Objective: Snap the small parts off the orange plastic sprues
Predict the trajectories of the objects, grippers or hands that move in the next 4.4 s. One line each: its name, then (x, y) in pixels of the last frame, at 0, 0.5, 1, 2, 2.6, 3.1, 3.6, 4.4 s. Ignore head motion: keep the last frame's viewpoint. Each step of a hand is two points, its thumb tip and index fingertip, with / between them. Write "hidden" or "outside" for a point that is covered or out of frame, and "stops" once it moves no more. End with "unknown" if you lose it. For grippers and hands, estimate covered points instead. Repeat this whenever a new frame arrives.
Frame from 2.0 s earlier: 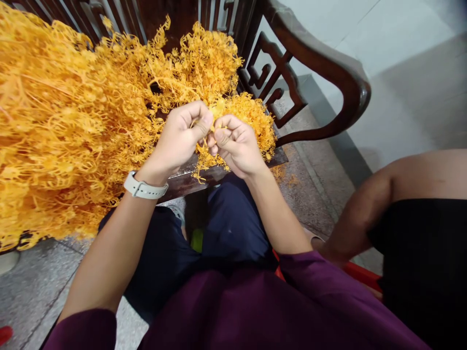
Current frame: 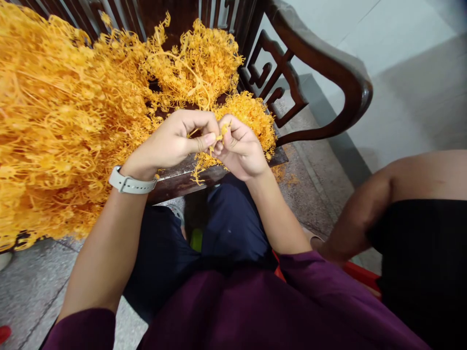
small orange plastic sprue: (216, 139) (180, 124) (194, 149) hidden hidden hidden hidden hidden
bushy orange plastic sprue bunch: (201, 64) (201, 64) (201, 64) (201, 64) (201, 64) (201, 64) (200, 65) (194, 56)
left hand: (236, 145)/(217, 152) (199, 96)/(187, 122) (210, 129)/(189, 148) (230, 130)/(243, 122) (174, 129)/(174, 119) (193, 109)/(200, 89) (190, 101)/(191, 97) (165, 51)/(164, 46)
right hand: (222, 128)/(222, 137) (245, 108)/(248, 109) (209, 137)/(207, 137) (321, 163)/(324, 155) (246, 168)/(242, 167) (192, 200)/(192, 198) (205, 131)/(201, 123) (198, 75)/(202, 58)

